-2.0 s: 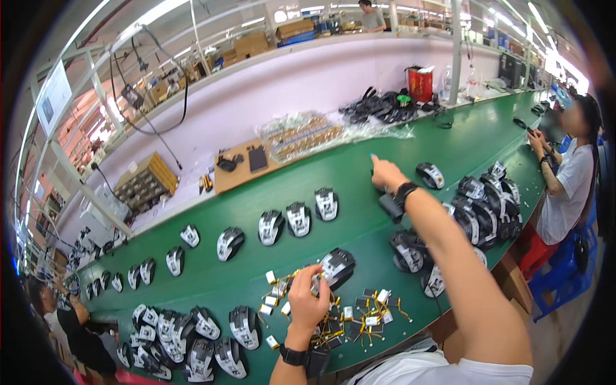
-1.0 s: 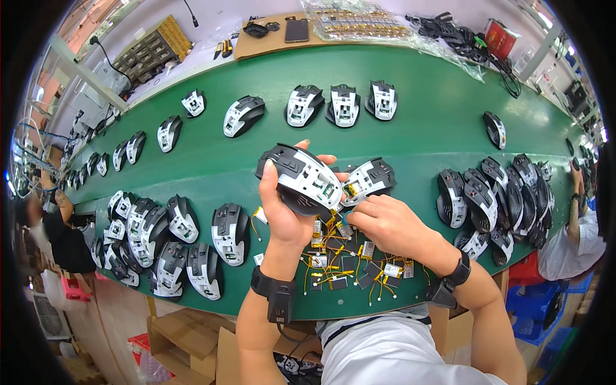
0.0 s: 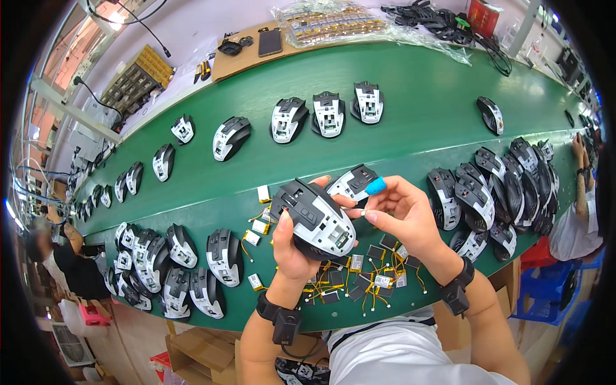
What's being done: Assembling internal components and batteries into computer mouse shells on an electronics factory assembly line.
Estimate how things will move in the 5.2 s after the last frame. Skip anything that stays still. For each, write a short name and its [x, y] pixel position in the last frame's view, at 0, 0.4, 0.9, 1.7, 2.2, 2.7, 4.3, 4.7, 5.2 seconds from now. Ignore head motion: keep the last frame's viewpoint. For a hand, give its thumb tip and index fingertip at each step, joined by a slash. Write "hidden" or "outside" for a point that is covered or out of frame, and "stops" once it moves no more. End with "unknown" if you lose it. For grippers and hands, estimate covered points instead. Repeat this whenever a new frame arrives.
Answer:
black and silver mouse shell: [314, 218] [322, 217] [331, 224] [335, 225] [314, 221] [316, 222] [322, 220] [309, 228] [308, 218]
small battery with yellow wires: [385, 214] [388, 233] hidden hidden hidden hidden [375, 240] [380, 228] [386, 212]
left hand: [277, 211]/[326, 178] [276, 201]/[324, 176] [298, 199]/[334, 180] [297, 197]/[340, 188] [271, 200]/[318, 186] [269, 203]/[320, 184] [269, 201]/[322, 180] [249, 227]/[307, 179] [259, 206]/[306, 177]
right hand: [370, 216]/[369, 192] [368, 236]/[374, 210] [368, 247]/[356, 233] [365, 246]/[357, 230] [362, 249]/[353, 239] [352, 254]/[356, 237] [356, 255]/[365, 232] [364, 217]/[348, 223] [389, 217]/[380, 192]

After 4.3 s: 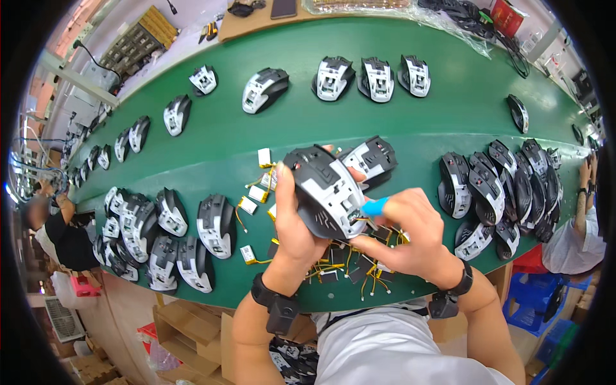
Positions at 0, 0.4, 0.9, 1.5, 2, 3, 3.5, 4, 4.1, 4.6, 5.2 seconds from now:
black and silver mouse shell: [325, 193] [312, 200] [310, 189] [326, 193] [321, 189] [327, 197] [303, 198] [311, 195] [317, 194] [325, 199] [331, 198]
small battery with yellow wires: [381, 220] [388, 207] [397, 191] [369, 205] [353, 205] [346, 217] [342, 206] [334, 210] [342, 210] [355, 222] [356, 219]
left hand: [268, 166]/[329, 148] [243, 195]/[313, 145] [256, 172]/[311, 143] [277, 168]/[332, 154] [273, 166]/[328, 152] [289, 159]/[345, 162] [268, 218]/[285, 152] [260, 173]/[318, 155] [265, 170]/[322, 153] [271, 185]/[325, 149] [281, 176]/[338, 151]
right hand: [359, 235]/[372, 210] [372, 194]/[353, 198] [400, 197]/[392, 168] [365, 217]/[375, 191] [370, 226]/[364, 217] [369, 224]/[372, 217] [360, 233]/[356, 218] [364, 239]/[350, 226] [369, 235]/[355, 220] [355, 238]/[364, 191] [361, 232]/[365, 185]

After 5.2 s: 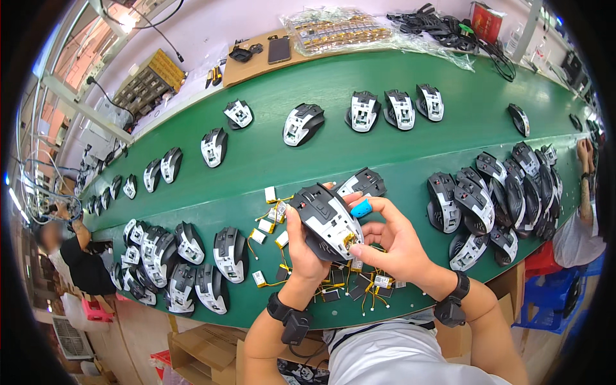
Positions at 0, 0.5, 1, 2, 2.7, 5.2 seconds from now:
black and silver mouse shell: [326, 223] [332, 223] [334, 227] [493, 97] hidden [516, 115]
small battery with yellow wires: [349, 240] [355, 242] [361, 234] hidden hidden hidden
black and silver mouse shell: [429, 102] [429, 102] [429, 102] [429, 102] [441, 97] [434, 318]
black and silver mouse shell: [303, 124] [303, 124] [303, 124] [303, 124] [303, 124] [306, 101]
left hand: [283, 206]/[331, 183] [286, 209]/[332, 184] [308, 231]/[321, 185] outside [339, 244]/[331, 269] [323, 110]/[307, 87]
right hand: [354, 250]/[356, 210] [357, 249]/[352, 202] [353, 262]/[359, 190] [486, 103]/[503, 84] [437, 92]/[435, 77] [440, 320]/[440, 314]

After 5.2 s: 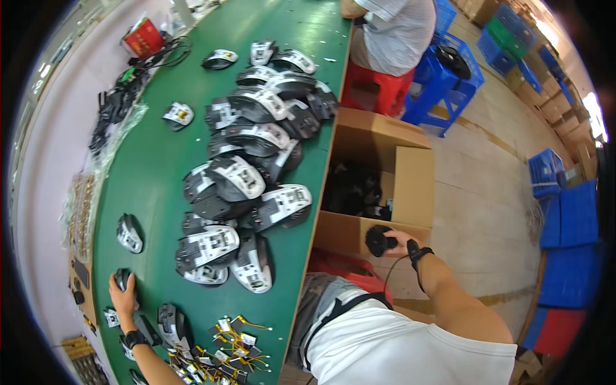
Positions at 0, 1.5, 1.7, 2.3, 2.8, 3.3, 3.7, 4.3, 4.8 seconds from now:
black and silver mouse shell: [130, 233] [130, 233] [130, 233] [130, 233] [130, 233] [121, 222] hidden hidden hidden
black and silver mouse shell: [123, 282] [291, 264] [327, 236] hidden hidden hidden hidden hidden hidden
black and silver mouse shell: [112, 317] [112, 317] [112, 317] [112, 317] [112, 317] [112, 317] [108, 299] [113, 277] [116, 283]
black and silver mouse shell: [128, 347] [128, 347] [128, 347] [128, 347] [136, 324] hidden hidden hidden hidden
black and silver mouse shell: [141, 368] [141, 368] [141, 368] [141, 368] [141, 368] [143, 367] [139, 350] [140, 352] [145, 358]
left hand: [131, 278]/[113, 273] [303, 299]/[276, 254] [233, 266]/[203, 227] [131, 253]/[114, 248] [141, 305]/[133, 304] [137, 359]/[132, 361] [146, 349]/[133, 351] [152, 345]/[144, 347] [151, 346]/[142, 348]
right hand: [384, 238]/[380, 234] [319, 291]/[278, 236] [367, 206]/[332, 189] [392, 124]/[389, 127] [134, 193]/[142, 171] [125, 226]/[119, 213] [121, 301]/[108, 285] [124, 273]/[106, 261] [133, 268]/[120, 262]

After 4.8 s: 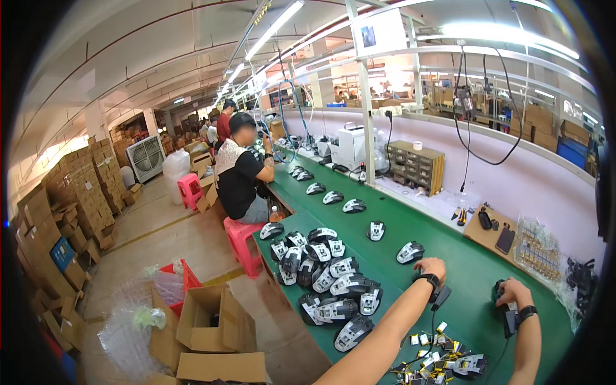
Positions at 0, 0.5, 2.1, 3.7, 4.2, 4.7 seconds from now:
black and silver mouse shell: [410, 252] [410, 252] [410, 252] [410, 252] [430, 258] [420, 241]
right hand: [498, 306]/[502, 290] [504, 295]/[514, 283] unknown

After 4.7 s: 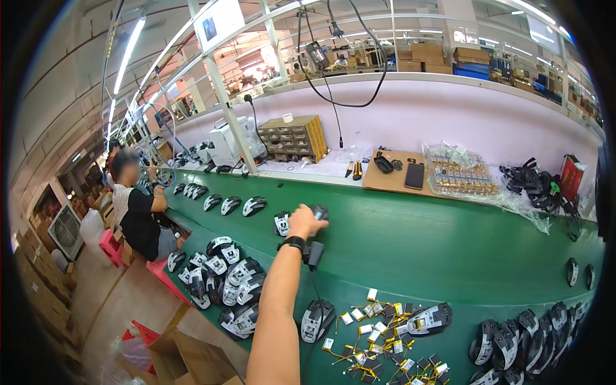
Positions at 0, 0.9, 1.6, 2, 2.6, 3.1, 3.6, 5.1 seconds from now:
black and silver mouse shell: [282, 223] [293, 215] [461, 377] outside hidden hidden hidden hidden
left hand: [324, 225]/[303, 210] [298, 226]/[280, 204] [433, 384]/[482, 365] outside outside/[418, 382] [394, 384]/[401, 379] [395, 382]/[400, 379] [339, 311]/[325, 286]
right hand: outside outside outside/[457, 365] outside outside outside outside outside/[423, 371]

